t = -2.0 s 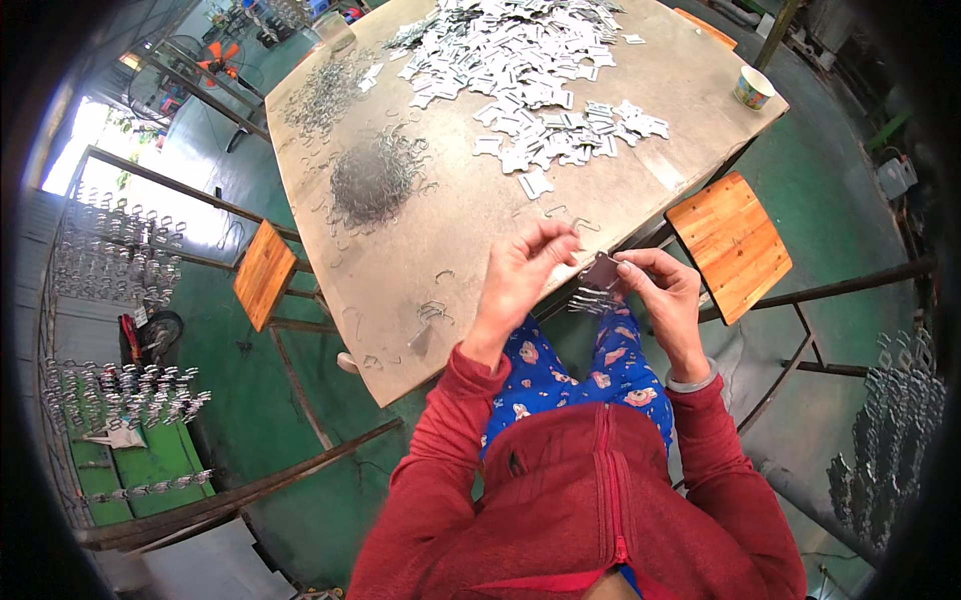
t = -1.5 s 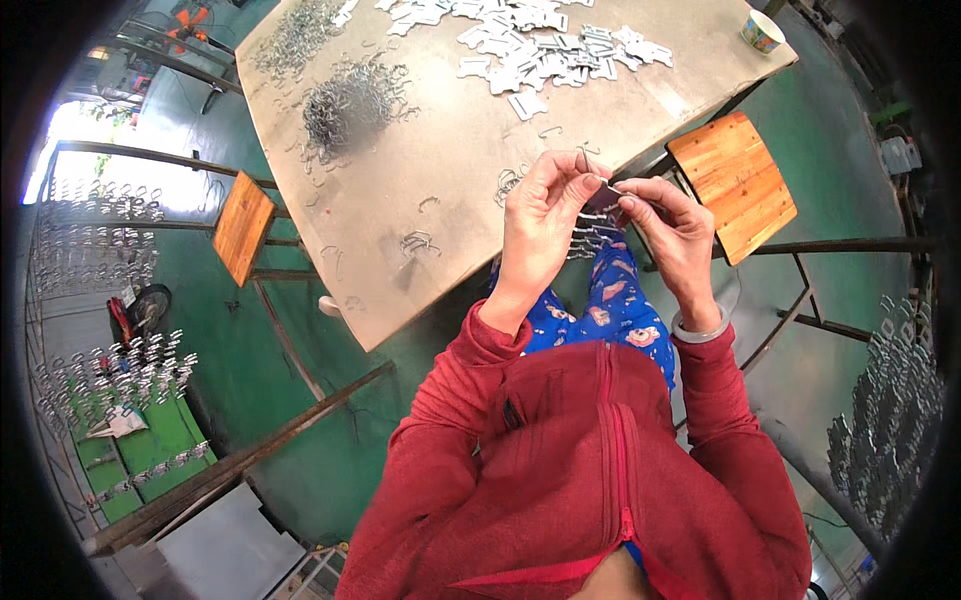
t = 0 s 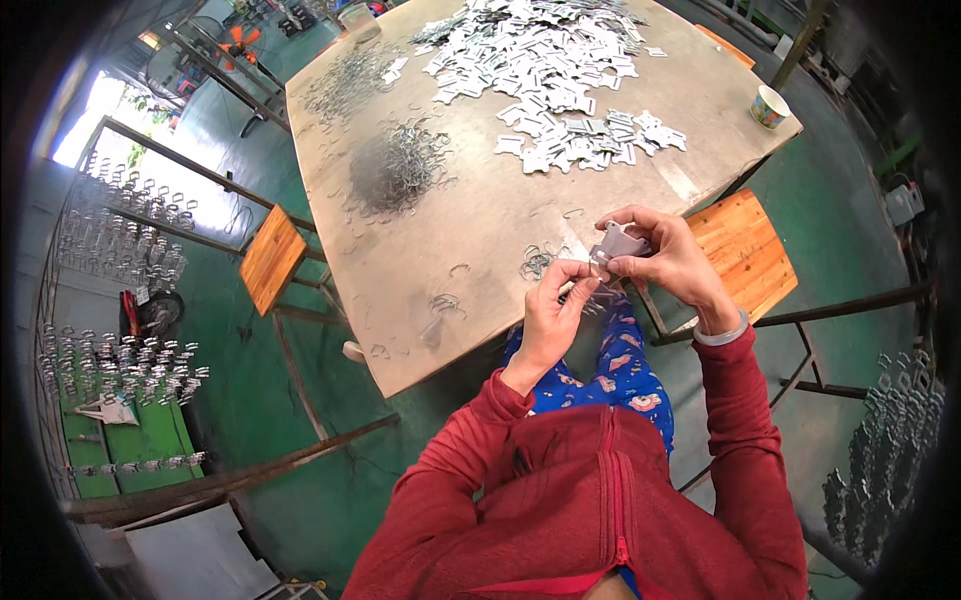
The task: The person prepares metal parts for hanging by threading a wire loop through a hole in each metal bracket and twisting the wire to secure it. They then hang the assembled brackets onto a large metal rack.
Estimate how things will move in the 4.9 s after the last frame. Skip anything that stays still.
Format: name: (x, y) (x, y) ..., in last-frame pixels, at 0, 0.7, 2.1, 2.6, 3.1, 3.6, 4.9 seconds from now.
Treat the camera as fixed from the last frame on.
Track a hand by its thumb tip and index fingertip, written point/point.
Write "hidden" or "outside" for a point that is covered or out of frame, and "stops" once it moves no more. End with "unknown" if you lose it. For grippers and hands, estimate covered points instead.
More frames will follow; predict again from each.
chain of metal brackets linked by wire hooks: (599, 298) (597, 275) (603, 308) (744, 277) (896, 444) hidden hidden
flat metal bracket: (619, 244) (599, 263) (617, 285) (786, 337) hidden hidden hidden
left hand: (592, 278)/(589, 274) (591, 296)/(587, 285) (611, 261)/(614, 259) (739, 278)/(738, 263) (773, 281)/(781, 269) (633, 264)/(635, 260) (642, 282)/(645, 271)
right hand: (612, 269)/(603, 228) (612, 265)/(614, 241) (635, 286)/(628, 269) (728, 282)/(752, 257) unknown

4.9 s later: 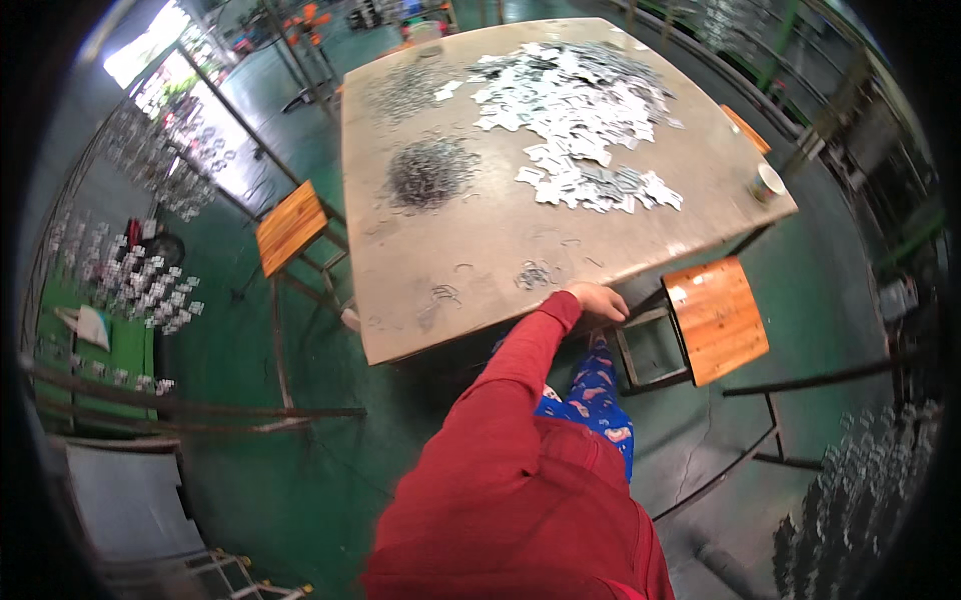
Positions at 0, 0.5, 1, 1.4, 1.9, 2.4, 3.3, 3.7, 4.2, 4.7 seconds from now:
flat metal bracket: hidden hidden hidden hidden hidden (576, 231) (571, 278) hidden hidden hidden
left hand: (621, 321)/(626, 314) (626, 334)/(633, 323) (546, 295)/(544, 291) (462, 205)/(459, 203) (492, 223)/(491, 222) (520, 249)/(523, 251) (558, 260)/(560, 261) (560, 266)/(560, 264) (562, 279)/(562, 273) (581, 292)/(580, 284)
right hand: (853, 530)/(859, 527) (836, 451)/(840, 447) (866, 398)/(871, 392) (742, 234)/(742, 219) (550, 211)/(546, 196) (585, 229)/(578, 219) (578, 288)/(579, 278) (620, 263)/(611, 257) (602, 188)/(588, 171) (621, 205)/(625, 205)

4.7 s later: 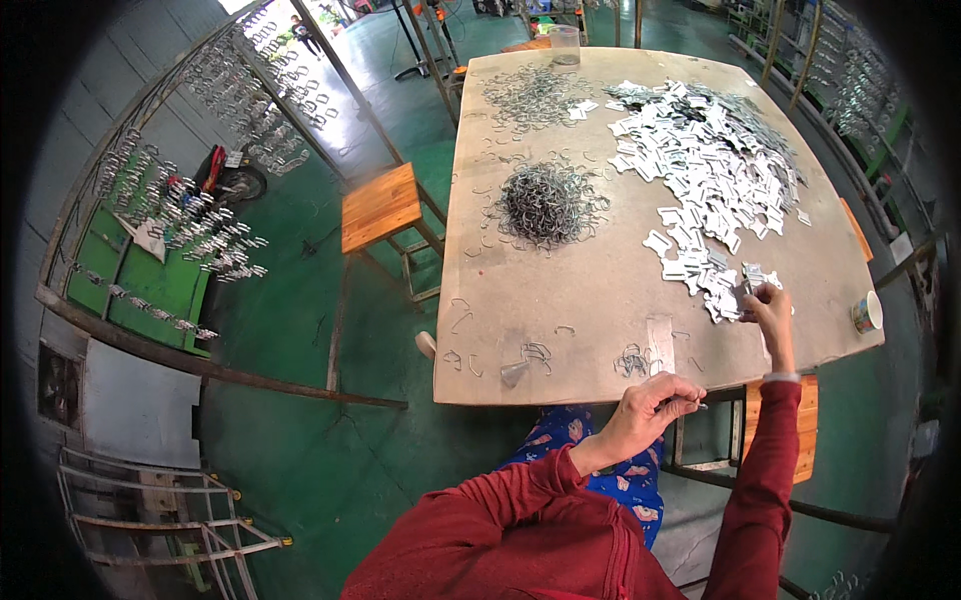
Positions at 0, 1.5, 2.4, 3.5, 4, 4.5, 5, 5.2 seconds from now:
flat metal bracket: hidden (690, 403) (692, 444) (684, 451) hidden hidden hidden hidden
flat metal bracket: (749, 288) (716, 377) (722, 425) (700, 442) hidden hidden hidden hidden
flat metal bracket: hidden hidden hidden hidden hidden hidden (756, 328) (724, 373)
left hand: (690, 403)/(692, 395) (540, 241)/(541, 238) (600, 265)/(601, 257) (707, 430)/(707, 424) (703, 460)/(707, 453) (691, 445)/(693, 436) (688, 434)/(693, 430) (693, 422)/(694, 418)
right hand: (745, 301)/(748, 301) (722, 391)/(731, 388) (727, 436)/(734, 436) (698, 452)/(707, 446) (740, 329)/(740, 299) (729, 330)/(733, 321) (770, 330)/(762, 326) (744, 371)/(737, 363)

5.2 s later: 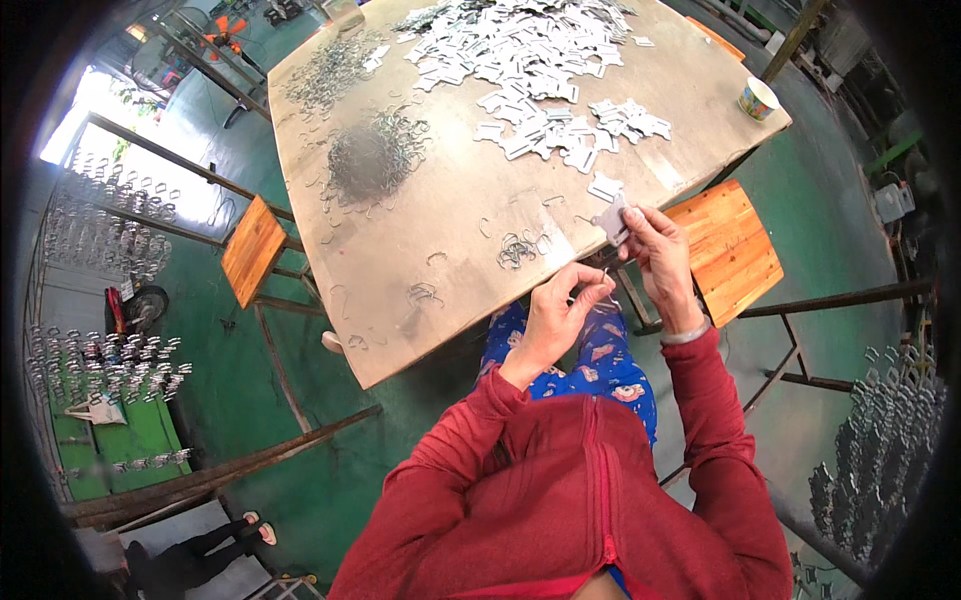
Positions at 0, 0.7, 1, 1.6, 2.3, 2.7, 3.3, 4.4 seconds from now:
flat metal bracket: hidden hidden (582, 290) (583, 305) (587, 304) hidden hidden (556, 303)
flat metal bracket: hidden hidden (592, 277) (589, 294) (589, 293) hidden hidden (569, 294)
flat metal bracket: (613, 222) (606, 248) (611, 258) (597, 273) (597, 276) hidden hidden (583, 286)
flat metal bracket: (605, 187) (605, 187) (605, 187) (605, 187) (605, 187) (608, 190) (610, 239) (599, 261)
left hand: (602, 286)/(602, 281) (605, 288)/(601, 282) (544, 257)/(538, 242) (532, 229)/(534, 230) (585, 263)/(591, 262) (599, 283)/(601, 276) (586, 273)/(589, 268) (401, 206)/(396, 200)
right hand: (631, 209)/(622, 206) (622, 233)/(615, 231) (624, 258)/(623, 247) (615, 271)/(612, 263) (609, 290)/(610, 280) (619, 197)/(629, 182) (611, 248)/(612, 223) (607, 257)/(618, 253)

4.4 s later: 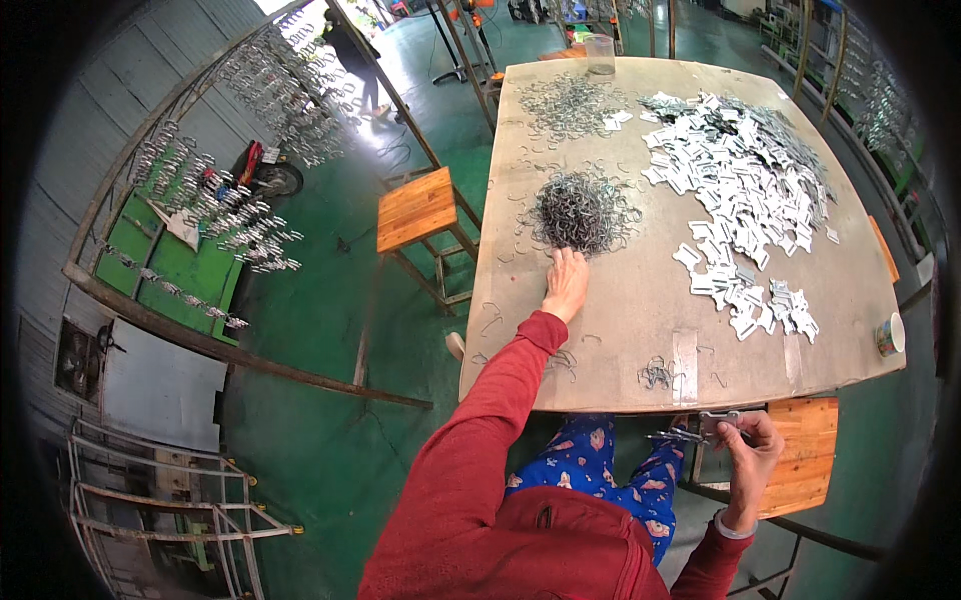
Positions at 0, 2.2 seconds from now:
left hand: (578, 269)/(577, 261) (698, 446)/(704, 442)

